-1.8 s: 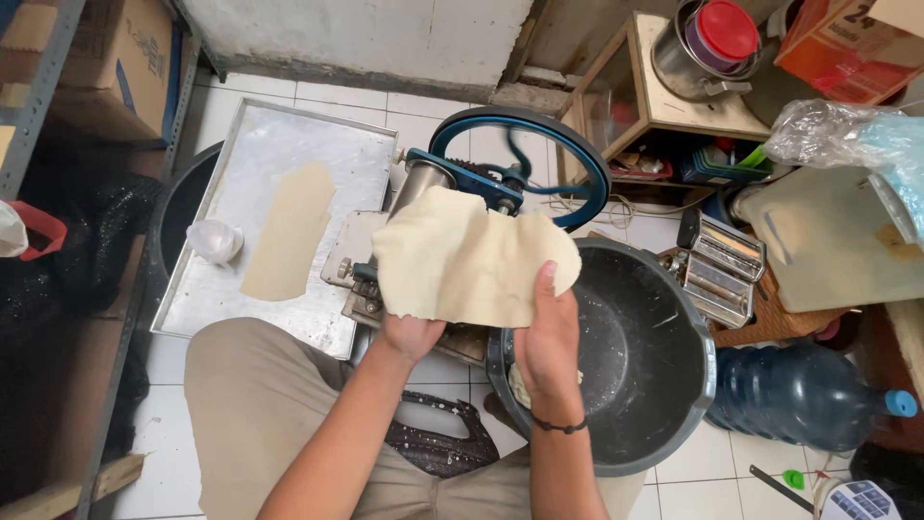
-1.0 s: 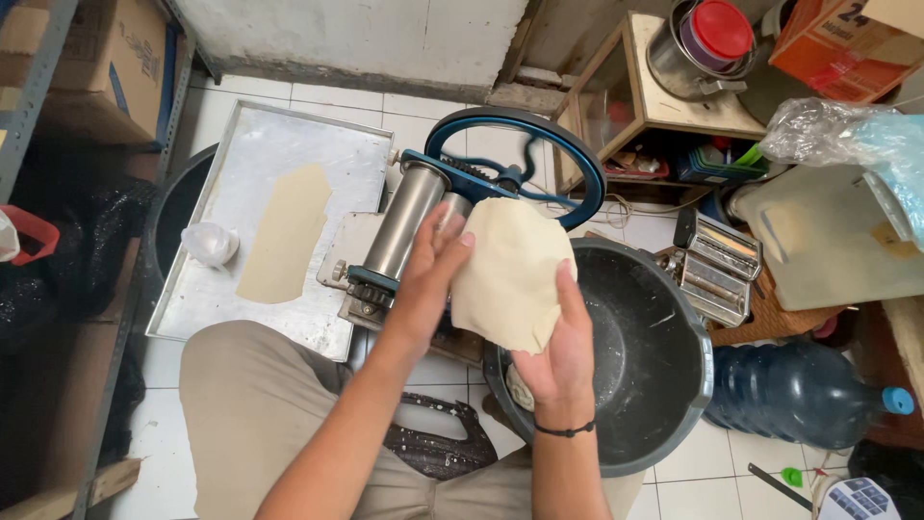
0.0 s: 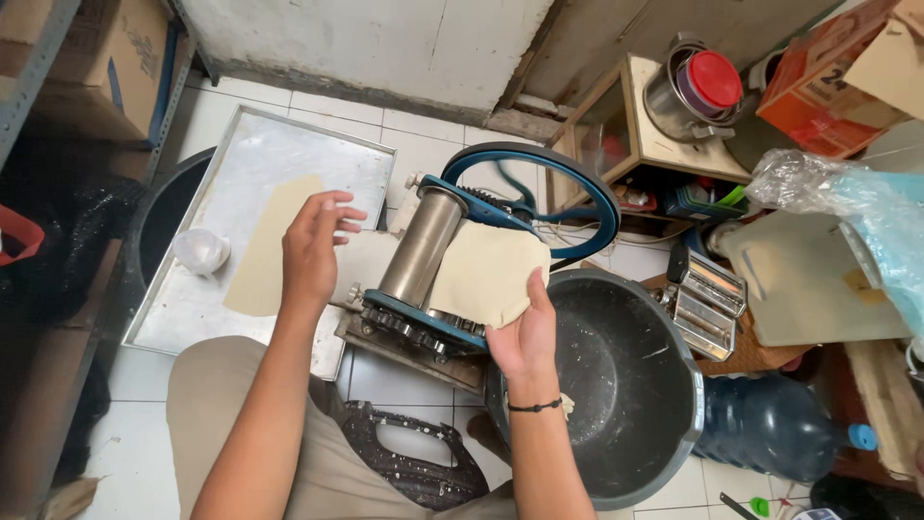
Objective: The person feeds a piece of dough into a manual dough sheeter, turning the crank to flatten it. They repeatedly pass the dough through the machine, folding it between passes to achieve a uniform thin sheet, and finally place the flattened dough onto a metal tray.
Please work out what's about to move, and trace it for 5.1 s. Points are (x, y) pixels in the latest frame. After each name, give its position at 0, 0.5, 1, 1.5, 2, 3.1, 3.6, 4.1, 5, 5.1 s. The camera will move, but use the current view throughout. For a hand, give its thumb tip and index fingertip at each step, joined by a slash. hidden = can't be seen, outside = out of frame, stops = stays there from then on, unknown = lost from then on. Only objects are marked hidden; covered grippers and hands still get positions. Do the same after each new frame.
pale dough sheet: (488, 272) (480, 269) (482, 267) (475, 268) (474, 263) (465, 261) (460, 261) (375, 259) (350, 239) (354, 240)
left hand: (328, 203)/(351, 200) (321, 220)/(344, 219) (325, 219)/(357, 223) (319, 227)/(352, 231) (321, 229)/(353, 233) (378, 257)/(380, 253) (378, 264)/(375, 263) (341, 244)/(350, 254) (301, 228)/(339, 211) (297, 227)/(334, 209)
right hand: (538, 264)/(510, 246) (524, 255)/(500, 241) (529, 260)/(507, 245) (528, 261)/(504, 248) (526, 254)/(502, 242) (495, 241)/(486, 231) (476, 249)/(486, 225) (468, 261)/(475, 227) (448, 274)/(452, 250) (445, 272)/(451, 249)

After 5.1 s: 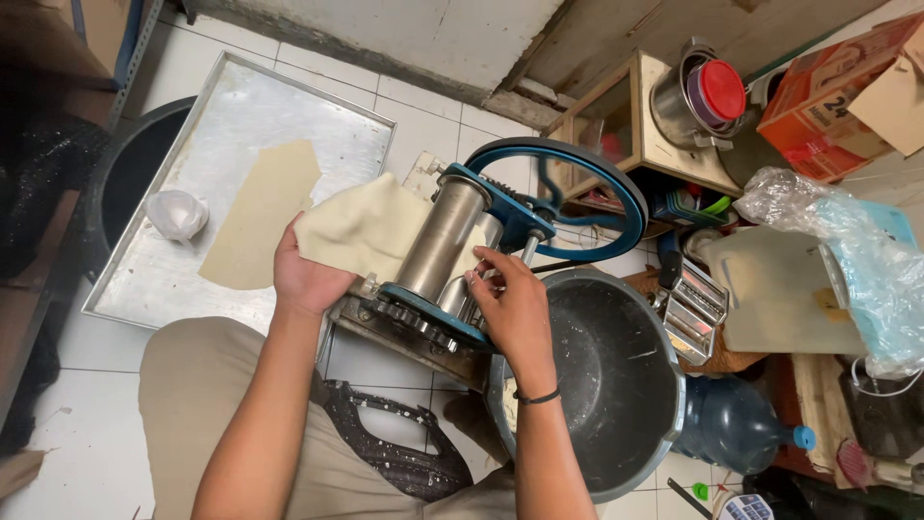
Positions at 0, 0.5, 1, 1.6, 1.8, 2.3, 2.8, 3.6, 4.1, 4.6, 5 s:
pale dough sheet: (364, 228) (363, 228) (348, 212) (403, 179) (521, 260) (619, 351) (586, 361) (526, 366) (553, 360) (562, 392) (550, 385)
left hand: (303, 209)/(345, 192) (313, 218)/(343, 200) (253, 186)/(320, 155) (295, 165)/(398, 107) (392, 217)/(495, 173) (451, 290)/(535, 289) (478, 309)/(529, 292) (519, 312)/(534, 281) (569, 336)/(548, 286) (572, 346)/(560, 317) (520, 322)/(546, 293)
right hand: (470, 277)/(476, 251) (476, 279)/(471, 259) (518, 304)/(509, 279) (537, 350)/(479, 316) (636, 366)/(518, 273) (781, 395)/(730, 327) (736, 396)/(699, 338) (567, 387)/(577, 318) (604, 362)/(571, 332) (613, 388)/(556, 371) (540, 433)/(549, 352)

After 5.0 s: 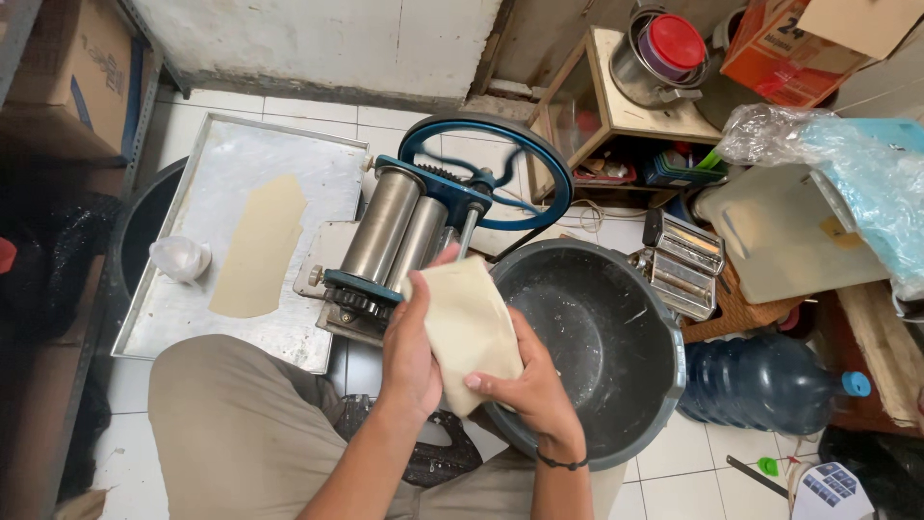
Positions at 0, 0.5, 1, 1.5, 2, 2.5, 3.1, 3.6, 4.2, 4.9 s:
pale dough sheet: (471, 332) (480, 299) (481, 299) (487, 289) (455, 259) (447, 253) (430, 251) (422, 250) stops
left hand: (414, 271)/(454, 247) (438, 281)/(449, 268) (480, 333)/(450, 257) (455, 257)/(450, 241) (367, 188)/(368, 172) (295, 228)/(313, 227) (320, 236)/(334, 243) (354, 246)/(373, 253) (361, 253)/(368, 254) (343, 240)/(350, 239)
right hand: (466, 378)/(481, 307) (564, 309)/(514, 285) (505, 337)/(509, 303) (534, 285)/(517, 268) (493, 251)/(481, 242) (487, 238)/(478, 239) (463, 233)/(455, 253) (448, 230)/(445, 244) (441, 232)/(440, 245) (432, 232)/(436, 248)

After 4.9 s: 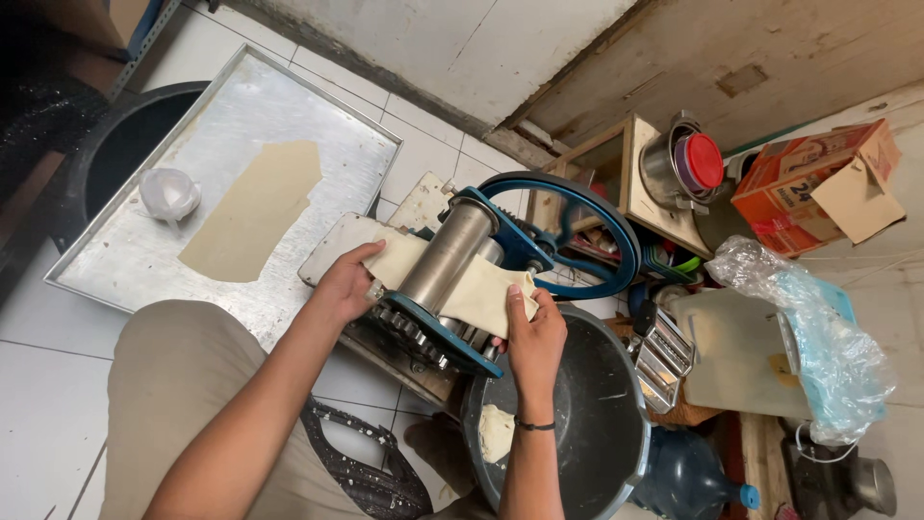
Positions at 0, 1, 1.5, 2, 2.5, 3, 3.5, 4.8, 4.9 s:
pale dough sheet: (474, 293) (396, 255) (389, 253) (377, 244) (370, 241) (376, 239) (379, 240) (274, 209) (247, 192)
left hand: (384, 248)/(386, 246) (371, 235)/(388, 241) (346, 227)/(373, 226) (327, 220)/(356, 211) (320, 216)/(352, 207) (344, 220)/(357, 206) (350, 223)/(370, 207) (235, 201)/(306, 214) (210, 189)/(263, 186)
right hand: (515, 289)/(508, 304) (497, 294)/(496, 299) (492, 302)/(508, 275) (481, 307)/(483, 279) (488, 305)/(489, 280) (513, 318)/(503, 328) (564, 384)/(550, 394) (298, 294)/(255, 291) (312, 262)/(249, 272)

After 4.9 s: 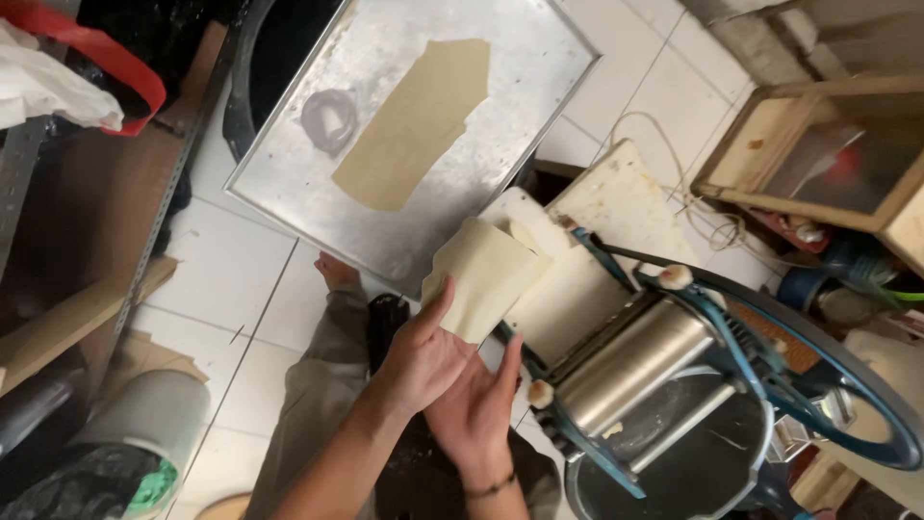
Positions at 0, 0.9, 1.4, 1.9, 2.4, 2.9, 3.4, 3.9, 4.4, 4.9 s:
pale dough sheet: (484, 274) (402, 240) (445, 173) (453, 167) (446, 168) (452, 176) (450, 174) (444, 189) (434, 188) (453, 134)
left hand: (451, 278)/(497, 254) (302, 265)/(312, 256) (379, 238)/(376, 236) (401, 224)/(396, 225) (400, 225)/(398, 226) (401, 233)/(398, 237) (397, 233)/(396, 237) (399, 258)/(401, 262) (390, 251)/(397, 253) (386, 213)/(395, 217)
right hand: (519, 332)/(446, 297) (499, 209)/(484, 200) (528, 119)/(533, 113) (414, 151)/(418, 143) (419, 129)/(420, 130) (493, 143)/(524, 122) (511, 127)/(515, 130) (496, 147)/(500, 135) (485, 140)/(480, 145) (521, 73)/(507, 67)

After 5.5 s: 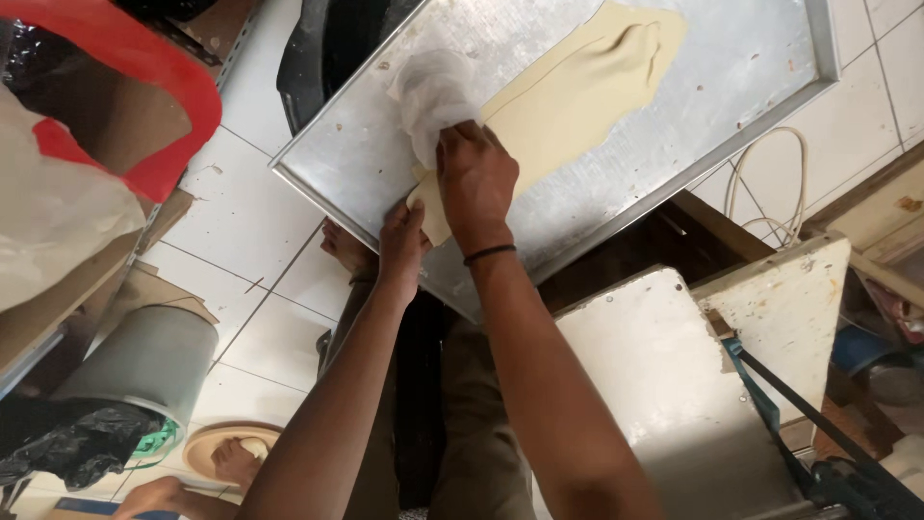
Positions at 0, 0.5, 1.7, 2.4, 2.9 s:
pale dough sheet: (546, 118) (535, 122) (547, 121) (572, 107) (551, 116)
left hand: (420, 205)/(429, 209) (417, 195)/(425, 197) (461, 190)/(442, 163) (439, 174)/(428, 155) (452, 165)/(444, 159)
right hand: (446, 140)/(443, 140) (529, 138)/(525, 122) (647, 43)/(651, 35) (419, 225)/(446, 189) (665, 53)/(700, 35)

